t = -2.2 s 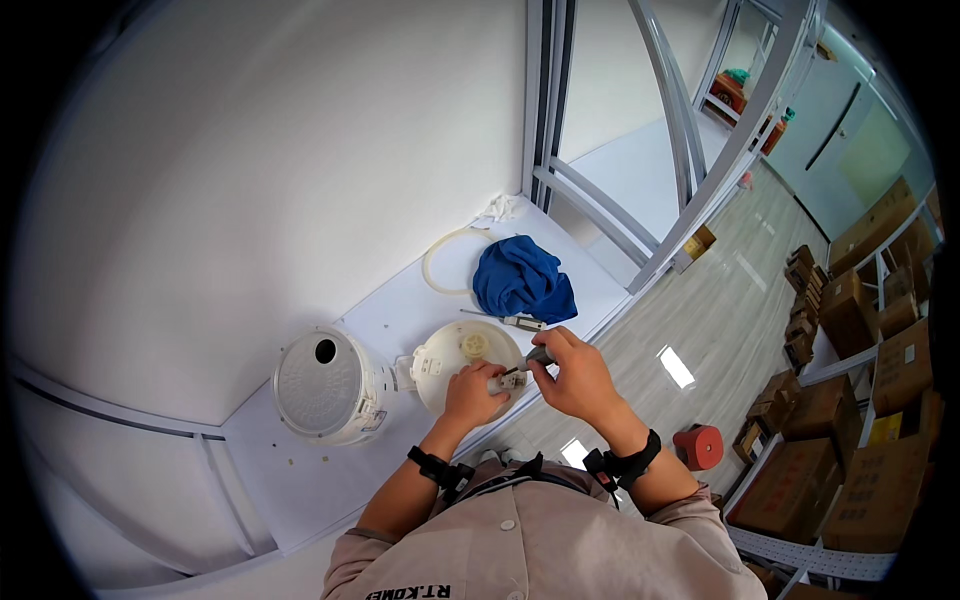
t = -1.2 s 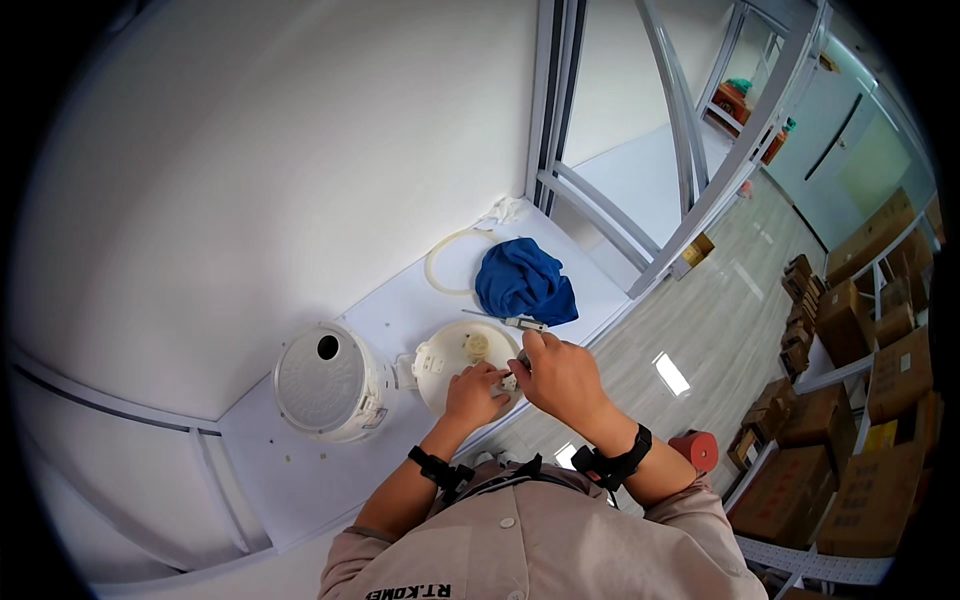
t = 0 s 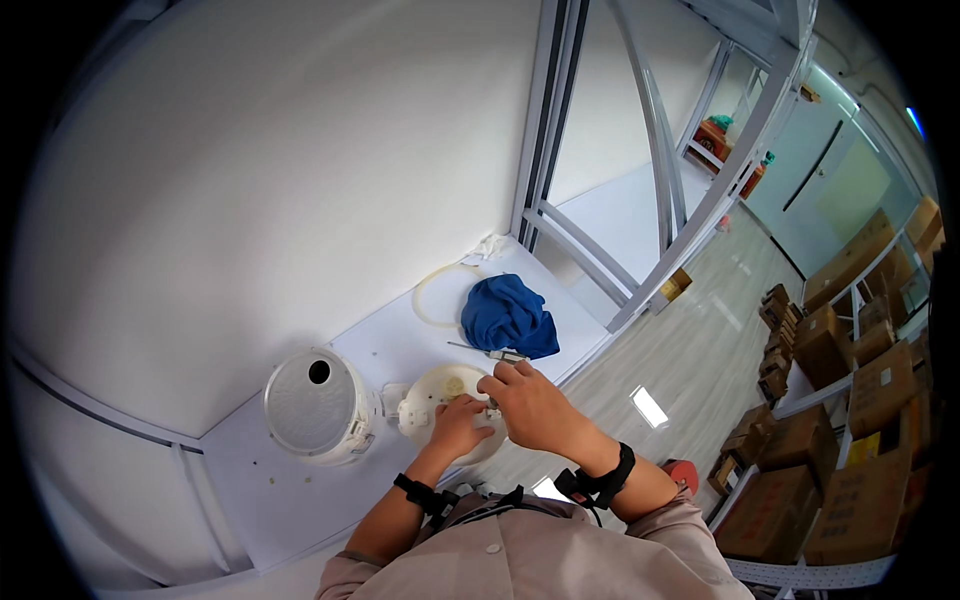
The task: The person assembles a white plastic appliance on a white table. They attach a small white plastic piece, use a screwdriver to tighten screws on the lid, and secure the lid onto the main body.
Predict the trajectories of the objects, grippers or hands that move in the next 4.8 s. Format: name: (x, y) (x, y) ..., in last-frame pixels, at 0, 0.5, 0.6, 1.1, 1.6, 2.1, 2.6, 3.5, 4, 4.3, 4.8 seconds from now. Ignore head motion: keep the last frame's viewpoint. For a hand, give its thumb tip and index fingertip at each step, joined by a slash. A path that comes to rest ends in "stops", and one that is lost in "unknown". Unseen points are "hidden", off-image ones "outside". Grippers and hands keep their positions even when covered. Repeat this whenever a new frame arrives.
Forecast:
grey-handled screwdriver: (494, 402) (491, 406) (493, 405) (497, 404) (499, 404) (505, 401) (506, 403) (531, 393) (534, 400) stops
left hand: (491, 434)/(487, 410) (491, 434)/(489, 410) (490, 434)/(489, 410) (490, 436)/(489, 410) (491, 436)/(492, 409) (494, 418)/(493, 411) (495, 416)/(491, 410) (491, 405)/(484, 407) (481, 420)/(481, 411) (491, 428)/(489, 419) (490, 431)/(487, 424)
right hand: (495, 406)/(491, 387) (497, 419)/(493, 398) (499, 411)/(496, 389) (504, 408)/(505, 388) (503, 408)/(505, 391) (502, 407)/(504, 384) (514, 412)/(500, 386) (538, 404)/(535, 380) (537, 407)/(539, 383) (533, 410)/(533, 385) (530, 412)/(533, 387)

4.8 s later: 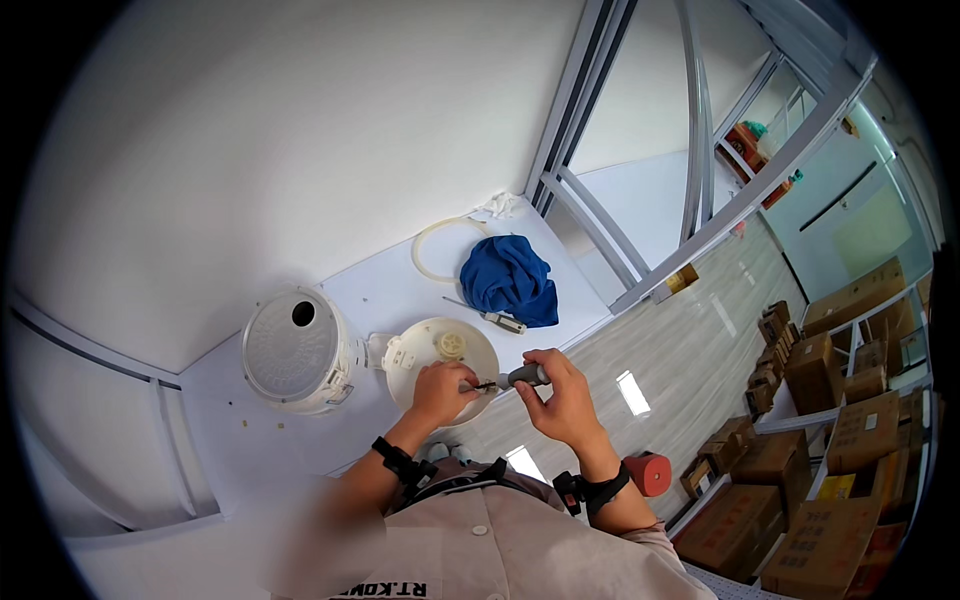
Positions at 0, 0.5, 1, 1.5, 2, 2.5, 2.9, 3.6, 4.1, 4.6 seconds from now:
grey-handled screwdriver: (521, 376) (518, 377) (477, 388) (484, 369) (485, 377) (492, 380) (490, 386) (495, 383) (498, 386) (505, 379)
right hand: (520, 384)/(527, 358) (508, 385)/(523, 362) (470, 399)/(483, 380) (475, 373)/(497, 367) (484, 385)/(496, 367) (487, 386)/(489, 362) (486, 395)/(486, 373) (502, 390)/(500, 370) (497, 389)/(494, 362) (508, 388)/(505, 364)

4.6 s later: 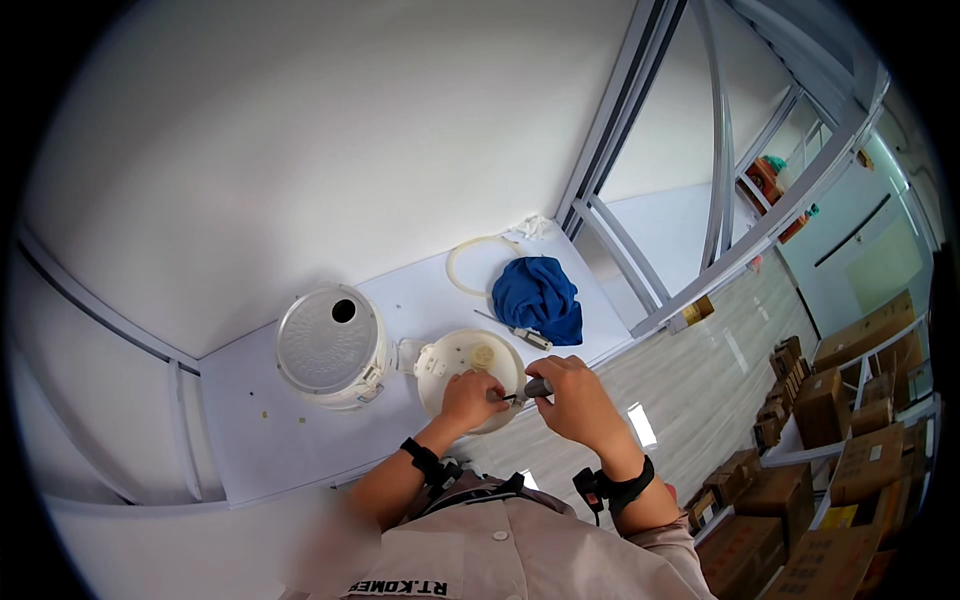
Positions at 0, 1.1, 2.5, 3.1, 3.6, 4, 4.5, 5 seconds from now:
grey-handled screwdriver: (534, 388) (561, 373) (540, 396) (574, 399) (573, 404) (571, 404) (563, 400) (575, 404)
round white plastic lid: (471, 379) (472, 378) (476, 378) (508, 377) (508, 381) (505, 381) (499, 378) (512, 378)
small white plastic latch piece: (408, 355) (408, 355) (408, 355) (416, 359) (426, 361) (430, 365) (490, 377) (499, 389)
left hand: (505, 406)/(498, 398) (495, 400)/(495, 393) (424, 387)/(416, 372) (443, 391)/(397, 349) (429, 390)/(409, 339) (431, 385)/(410, 344) (490, 405)/(475, 354) (441, 378)/(433, 360)
right hand: (536, 397)/(535, 373) (556, 379)/(571, 351) (522, 391)/(525, 391) (556, 392)/(556, 383) (557, 396)/(557, 386) (556, 397)/(554, 391) (548, 394)/(547, 385) (559, 396)/(560, 384)

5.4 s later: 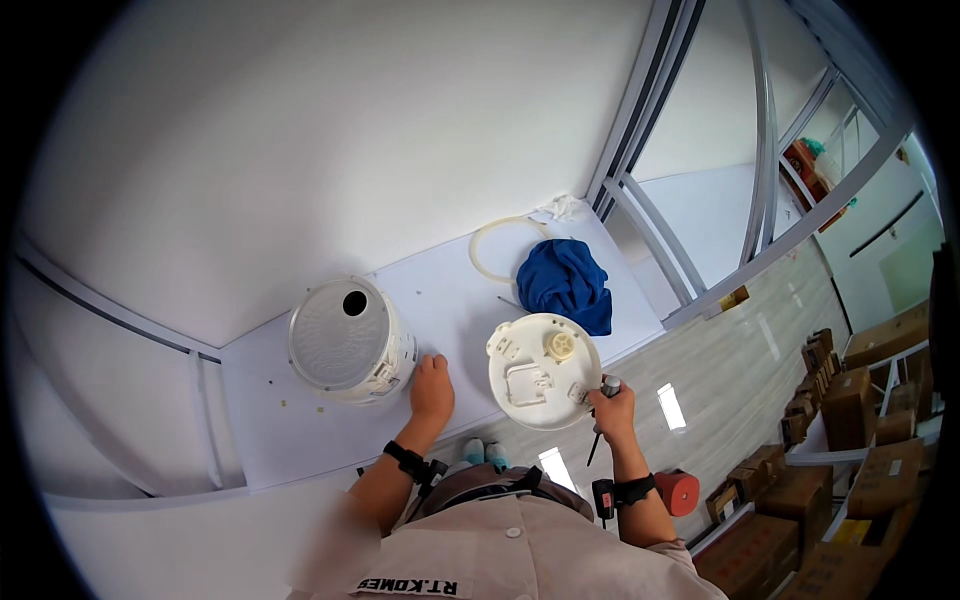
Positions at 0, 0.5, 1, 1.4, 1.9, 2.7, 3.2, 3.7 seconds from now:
grey-handled screwdriver: (607, 399) (599, 401) (596, 398) (562, 352) (454, 323) (425, 321) (422, 329) (490, 374)
round white plastic lid: (543, 371) (536, 375) (525, 376) (471, 338) (365, 320) (340, 316) (340, 316) (384, 338)
small white plastic latch piece: (526, 384) (519, 392) (514, 394) (491, 358) (387, 331) (356, 317) (357, 320) (405, 347)
white appliance body with metal top: (351, 340) (351, 340) (351, 340) (351, 340) (354, 369) (363, 368) (365, 371) (390, 409)
left hand: (443, 371)/(443, 364) (504, 365)/(505, 362) (389, 362)/(386, 357) (306, 366)/(287, 355) (280, 335)/(303, 313) (276, 331)/(301, 308) (278, 326)/(308, 303) (293, 329)/(333, 300)
right hand: (591, 391)/(593, 378) (582, 394)/(584, 381) (577, 393)/(577, 378) (537, 350)/(535, 332) (429, 320)/(432, 310) (392, 301)/(399, 300) (392, 306)/(397, 318) (459, 345)/(458, 348)

